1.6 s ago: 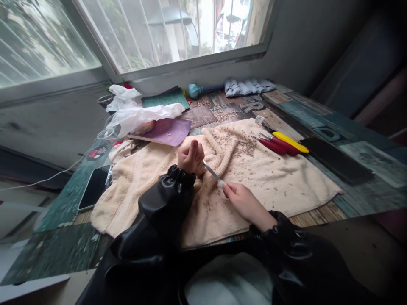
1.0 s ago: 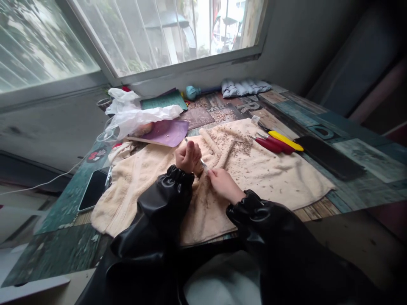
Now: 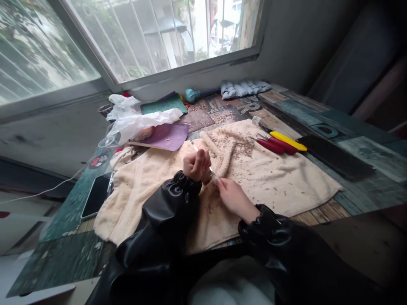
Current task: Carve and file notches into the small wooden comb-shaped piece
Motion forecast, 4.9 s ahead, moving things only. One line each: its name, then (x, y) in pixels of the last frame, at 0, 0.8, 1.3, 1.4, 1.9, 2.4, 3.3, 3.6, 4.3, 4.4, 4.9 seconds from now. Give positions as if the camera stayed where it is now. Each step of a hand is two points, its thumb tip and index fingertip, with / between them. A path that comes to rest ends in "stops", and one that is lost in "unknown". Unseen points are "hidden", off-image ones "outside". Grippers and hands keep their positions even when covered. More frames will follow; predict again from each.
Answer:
small wooden comb-shaped piece: (206, 176) (200, 172) (206, 177) (207, 177) (205, 175) (202, 174) (200, 173) (200, 175) (193, 170) stops
thin metal file with white handle: (214, 176) (212, 178) (215, 178) (215, 176) (210, 171) (214, 177) (210, 174) (207, 173) (211, 172) (209, 171) (233, 151)
left hand: (202, 150)/(200, 168) (197, 151)/(201, 164) (205, 155)/(207, 169) (207, 156)/(208, 170) (201, 152)/(202, 166) (200, 150)/(201, 164) (199, 150)/(198, 164) (199, 151)/(199, 164) (185, 151)/(191, 164) (189, 153)/(195, 166) (159, 150)/(167, 161)
right hand: (216, 179)/(216, 191) (216, 182)/(219, 194) (218, 181)/(221, 192) (218, 180)/(221, 193) (216, 179)/(218, 191) (216, 180)/(219, 192) (212, 178)/(212, 189) (213, 179)/(211, 189) (219, 183)/(221, 196) (217, 179)/(217, 190) (233, 152)/(235, 150)

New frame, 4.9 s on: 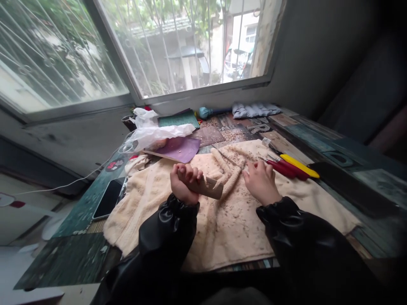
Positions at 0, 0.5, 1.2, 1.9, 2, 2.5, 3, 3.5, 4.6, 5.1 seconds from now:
small wooden comb-shaped piece: (203, 186) (199, 172) (212, 178) (210, 180) (210, 180) (208, 181) (211, 185) (219, 197) (224, 206) (224, 206)
red-handled carving knife: (280, 169) (280, 169) (280, 169) (275, 164) (277, 164) (258, 153) (245, 159) (241, 174) hidden hidden
left hand: (176, 164)/(181, 174) (181, 166)/(188, 164) (217, 188)/(212, 175) (215, 185)/(212, 181) (215, 185)/(211, 181) (215, 186)/(208, 178) (214, 191)/(211, 180) (219, 207)/(218, 189) (222, 214)/(226, 199) (222, 214)/(226, 198)
right hand: (243, 171)/(245, 169) (215, 173)/(213, 173) (223, 181)/(221, 179) (274, 164)/(277, 165) (275, 167)/(277, 167) (259, 154)/(258, 147) (249, 156)/(251, 154) (247, 160)/(248, 174) unknown

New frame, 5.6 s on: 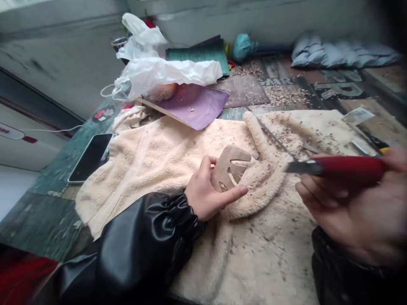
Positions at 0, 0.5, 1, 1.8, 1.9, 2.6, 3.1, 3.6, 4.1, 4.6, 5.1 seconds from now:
small wooden comb-shaped piece: (230, 169) (218, 174) (217, 174) (225, 173) (225, 173) (226, 173) (225, 174) (225, 175) (233, 185) (226, 179) (228, 179)
red-handled carving knife: (340, 168) (278, 176) (266, 186) (268, 193) (269, 193) (270, 193) (271, 196) (282, 190) (277, 182) (266, 189) (274, 177)
left hand: (246, 189)/(225, 168) (235, 171)/(229, 170) (230, 179)/(225, 167) (251, 187)/(233, 167) (253, 188)/(233, 164) (254, 188)/(235, 167) (257, 193)/(235, 166) (235, 176)/(226, 166) (228, 187)/(228, 173) (219, 175)/(221, 170) (219, 175)/(221, 170)
right hand: (395, 152)/(315, 164) (271, 195)/(272, 161) (261, 198)/(256, 175) (259, 201)/(254, 187) (260, 201)/(255, 187) (260, 202)/(256, 189) (260, 204)/(256, 191) (268, 199)/(270, 185) (271, 192)/(264, 183) (256, 192)/(267, 191) (264, 187)/(263, 174)

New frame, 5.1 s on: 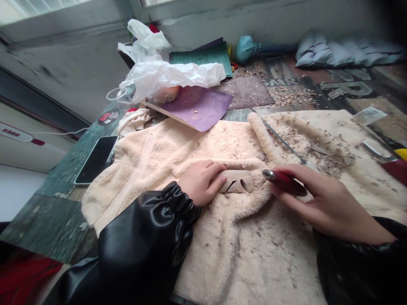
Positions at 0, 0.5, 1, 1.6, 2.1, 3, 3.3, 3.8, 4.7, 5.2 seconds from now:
small wooden comb-shaped piece: (234, 182) (235, 183) (235, 178) (232, 176) (233, 177) (233, 177) (233, 177) (233, 177) (232, 173) (225, 154)
red-handled carving knife: (283, 181) (281, 178) (293, 164) (264, 165) (265, 167) (269, 166) (266, 167) (267, 166) (265, 166) (240, 186)
left hand: (225, 178)/(226, 173) (228, 178)/(231, 170) (228, 175)/(231, 167) (228, 173)/(228, 167) (228, 174)/(227, 168) (227, 174)/(227, 169) (227, 174)/(227, 169) (227, 174)/(227, 169) (225, 169)/(225, 163) (214, 156)/(214, 154)
right hand: (273, 191)/(271, 177) (307, 170)/(308, 152) (323, 113)/(319, 118) (290, 120)/(276, 130) (292, 125)/(283, 135) (299, 122)/(287, 132) (292, 127)/(281, 135) (290, 127)/(281, 136) (289, 126)/(280, 134) (243, 171)/(236, 146)

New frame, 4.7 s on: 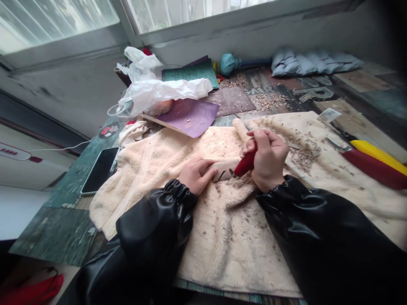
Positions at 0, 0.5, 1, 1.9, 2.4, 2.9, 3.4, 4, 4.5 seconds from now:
small wooden comb-shaped piece: (223, 171) (214, 155) (211, 150) (210, 151) (203, 144) (202, 144) (203, 144) (203, 144) (199, 142)
red-handled carving knife: (245, 162) (226, 180) (263, 152) (251, 161) (256, 161) (263, 154) (245, 168) (253, 160) (249, 158)
left hand: (216, 168)/(216, 163) (206, 158)/(206, 156) (203, 156)/(204, 156) (203, 155)/(203, 155) (196, 149)/(197, 150) (196, 150)/(196, 150) (196, 150)/(197, 151) (196, 149)/(197, 150) (193, 148)/(194, 149)
right hand: (259, 129)/(254, 135) (227, 167)/(221, 148) (257, 156)/(261, 151) (251, 160)/(259, 150) (248, 167)/(253, 155) (256, 162)/(263, 147) (246, 171)/(250, 157) (253, 161)/(262, 148) (246, 168)/(252, 155)

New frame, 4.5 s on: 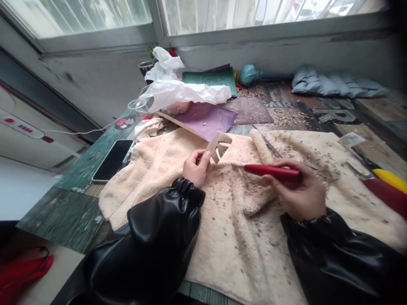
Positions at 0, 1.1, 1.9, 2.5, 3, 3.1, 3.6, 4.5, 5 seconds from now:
red-handled carving knife: (268, 171) (307, 158) (319, 158) (289, 165) (284, 164) (296, 160) (281, 167) (285, 165) (284, 164)
right hand: (264, 181)/(272, 168) (303, 162)/(318, 153) (299, 163)/(319, 152) (292, 165)/(301, 157) (287, 164)/(298, 157) (293, 162)/(306, 155) (283, 167)/(291, 159) stops

